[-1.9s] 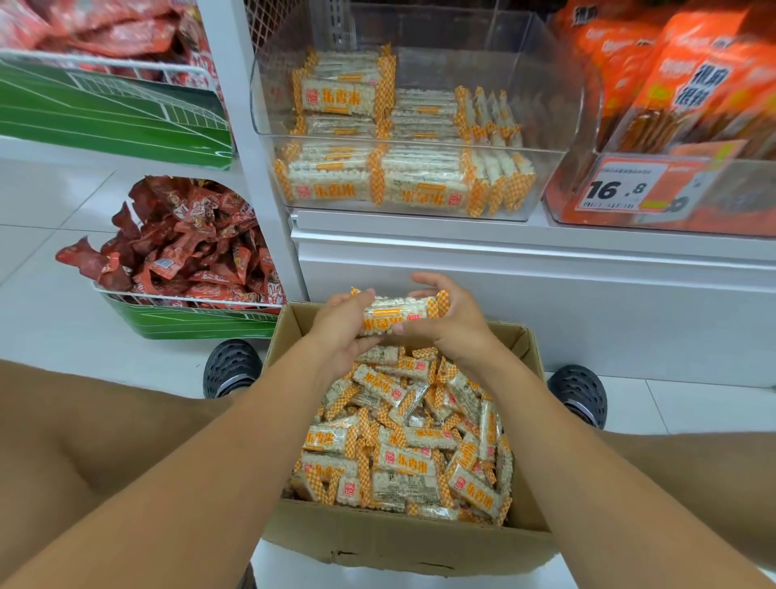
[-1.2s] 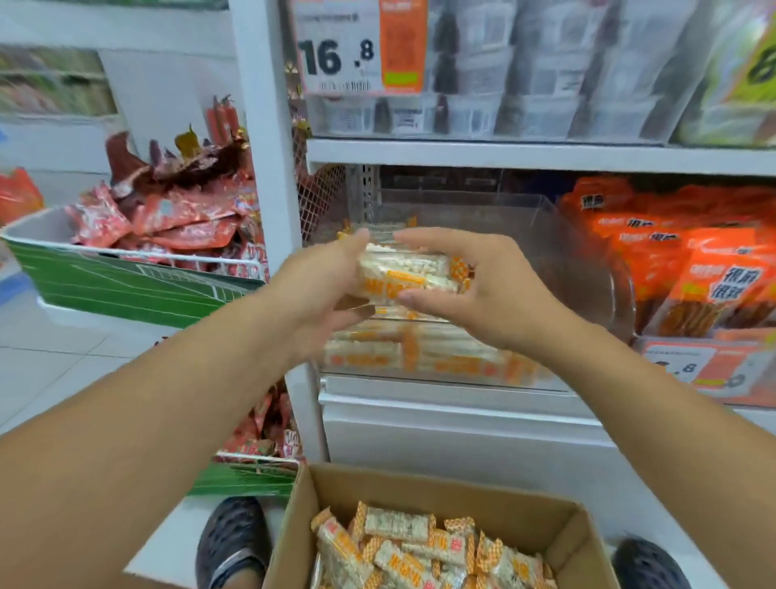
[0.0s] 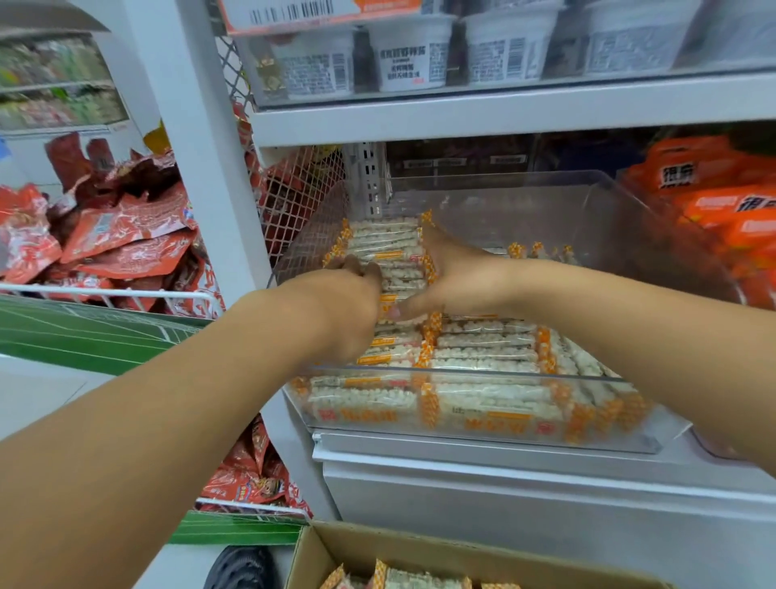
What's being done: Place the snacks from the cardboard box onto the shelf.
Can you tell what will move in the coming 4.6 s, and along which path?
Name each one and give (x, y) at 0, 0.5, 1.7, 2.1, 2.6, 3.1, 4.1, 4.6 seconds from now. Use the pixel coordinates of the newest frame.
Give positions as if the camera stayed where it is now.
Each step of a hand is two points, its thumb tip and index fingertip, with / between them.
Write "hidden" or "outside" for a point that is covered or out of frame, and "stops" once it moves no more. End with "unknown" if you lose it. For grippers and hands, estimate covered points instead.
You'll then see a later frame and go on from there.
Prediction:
bunch of orange-and-white wrapped snack bars: (395, 289) (392, 294) (395, 298) (388, 311) (386, 303) (395, 298) (388, 304) (392, 304)
left hand: (361, 306)/(371, 254) (339, 302)/(376, 250) (378, 324)/(375, 307) (372, 243)/(365, 283) (345, 195)/(390, 236) (389, 306)/(394, 279) (332, 289)/(359, 285) (370, 294)/(373, 265)
right hand: (383, 315)/(418, 220) (405, 315)/(420, 229) (426, 323)/(431, 309) (423, 310)/(453, 323) (430, 288)/(473, 282) (425, 328)/(441, 299) (421, 297)/(439, 314) (433, 295)/(456, 292)

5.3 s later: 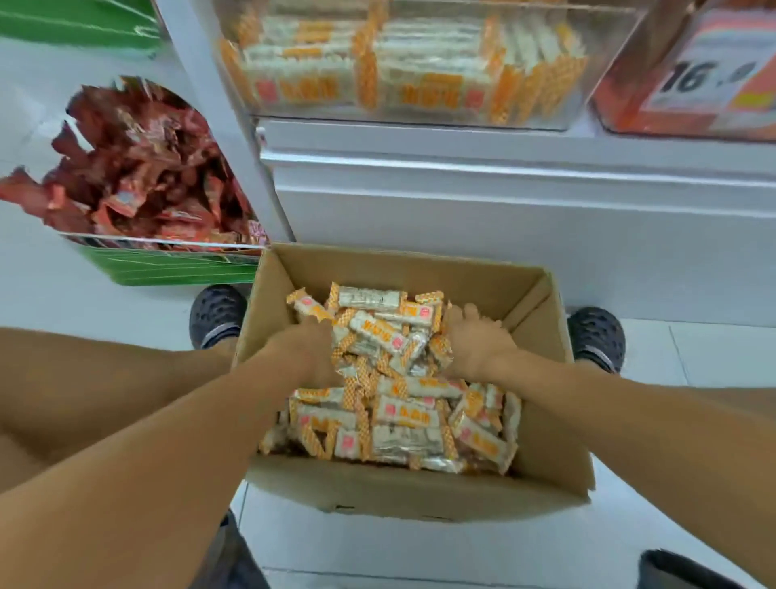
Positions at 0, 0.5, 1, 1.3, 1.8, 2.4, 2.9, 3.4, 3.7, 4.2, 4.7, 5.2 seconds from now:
bunch of orange-and-white wrapped snack bars: hidden hidden (365, 350) (413, 344) (483, 28) outside outside outside outside outside outside outside
left hand: (349, 372)/(321, 324) (333, 308)/(324, 297) (373, 340)/(348, 316) (402, 316)/(396, 326) outside/(481, 25) outside outside outside outside outside (300, 0)/outside (460, 105)/(425, 114)
right hand: (440, 373)/(455, 317) (456, 361)/(446, 343) (419, 406)/(427, 379) (429, 355)/(427, 354) outside outside outside outside outside outside outside (466, 244)/(456, 247)

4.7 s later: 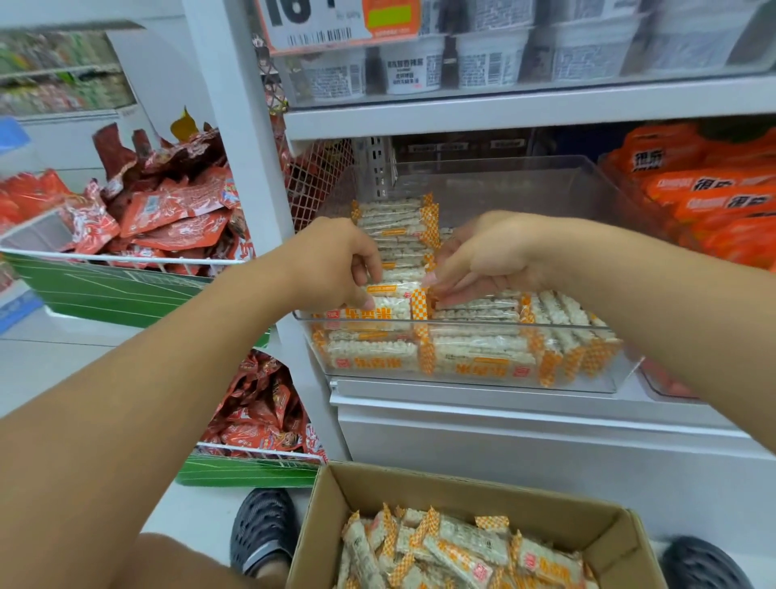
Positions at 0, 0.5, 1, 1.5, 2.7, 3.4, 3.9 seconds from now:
bunch of orange-and-white wrapped snack bars: hidden hidden hidden (473, 581) (435, 250) (396, 299) (402, 307)
left hand: (375, 309)/(378, 282) (514, 426)/(481, 419) outside/(416, 562) outside/(424, 568) (368, 282)/(396, 229) (378, 269)/(377, 292) (378, 301)/(370, 292)
right hand: (430, 288)/(436, 278) (533, 529)/(523, 528) outside outside (472, 269)/(457, 249) (418, 308)/(406, 301) (421, 300)/(424, 295)

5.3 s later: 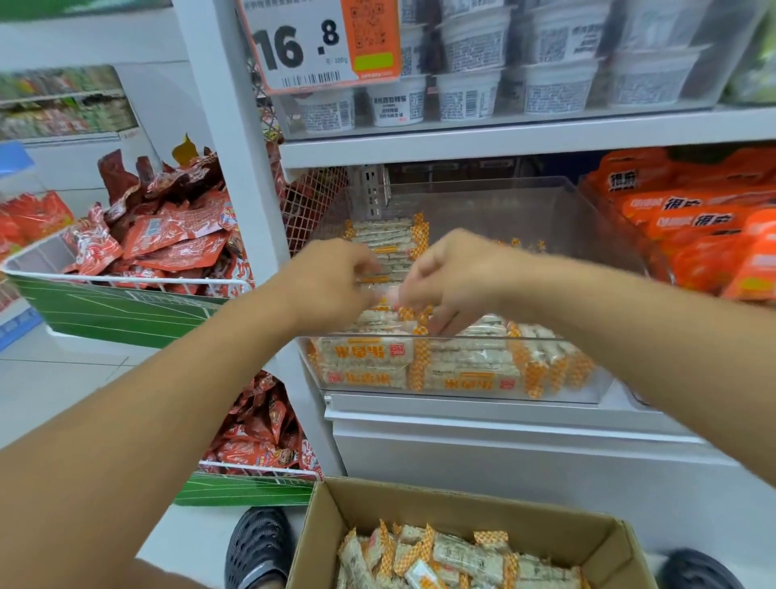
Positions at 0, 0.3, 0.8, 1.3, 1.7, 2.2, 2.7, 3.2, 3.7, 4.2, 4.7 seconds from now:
left hand: (382, 288)/(377, 268) (401, 295)/(394, 261) (404, 311)/(391, 261) (403, 306)/(393, 262) (403, 292)/(384, 257) (404, 294)/(388, 259) (403, 294)/(388, 257) (400, 292)/(389, 258) (397, 291)/(390, 256) (394, 298)/(387, 274) outside/(384, 582)
right hand: (386, 290)/(403, 301) (402, 218)/(406, 253) (405, 283)/(436, 330) (408, 257)/(434, 305) (401, 205)/(405, 247) (384, 174)/(396, 230) (391, 209)/(400, 262) (425, 218)/(424, 261) (385, 227)/(414, 271) (433, 235)/(437, 269) outside/(503, 588)

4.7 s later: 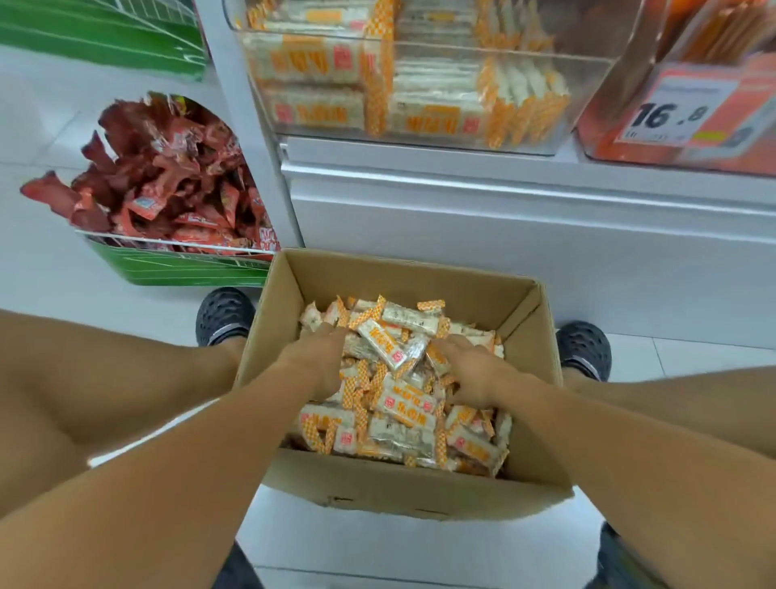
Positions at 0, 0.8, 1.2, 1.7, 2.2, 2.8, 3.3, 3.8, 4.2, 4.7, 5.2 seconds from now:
bunch of orange-and-white wrapped snack bars: hidden (380, 320) (386, 320) (335, 325) (384, 289) (481, 65) outside outside outside outside outside
left hand: (334, 372)/(340, 328) (368, 309)/(350, 317) (395, 288)/(393, 303) (343, 304)/(302, 309) (359, 223)/(382, 276) outside/(473, 14) outside outside (363, 0)/outside outside (365, 3)/outside
right hand: (455, 391)/(436, 335) (406, 332)/(407, 330) (397, 321)/(394, 322) (363, 356)/(387, 355) (381, 299)/(381, 279) (508, 69)/(489, 55) (512, 46)/outside outside outside outside outside

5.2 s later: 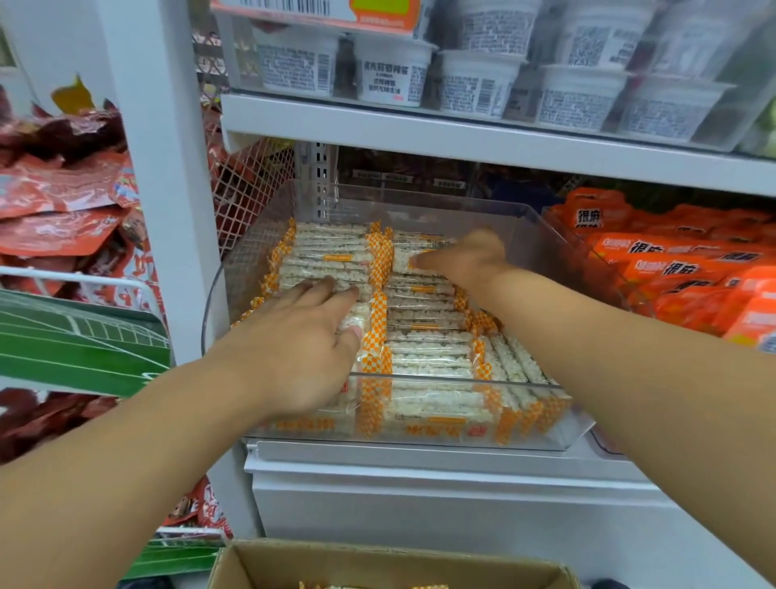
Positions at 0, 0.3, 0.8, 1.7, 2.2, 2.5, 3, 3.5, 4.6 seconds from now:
bunch of orange-and-white wrapped snack bars: (415, 254) (412, 254) (431, 265) stops
bunch of orange-and-white wrapped snack bars: hidden hidden hidden outside outside outside outside outside (404, 561)
left hand: (359, 319)/(360, 275) (358, 320)/(360, 276) (390, 301)/(371, 288) outside outside outside outside outside (385, 533)/(376, 514)
right hand: (411, 256)/(462, 236) (399, 257)/(448, 241) (493, 266)/(499, 263) outside outside outside outside outside outside/(422, 521)

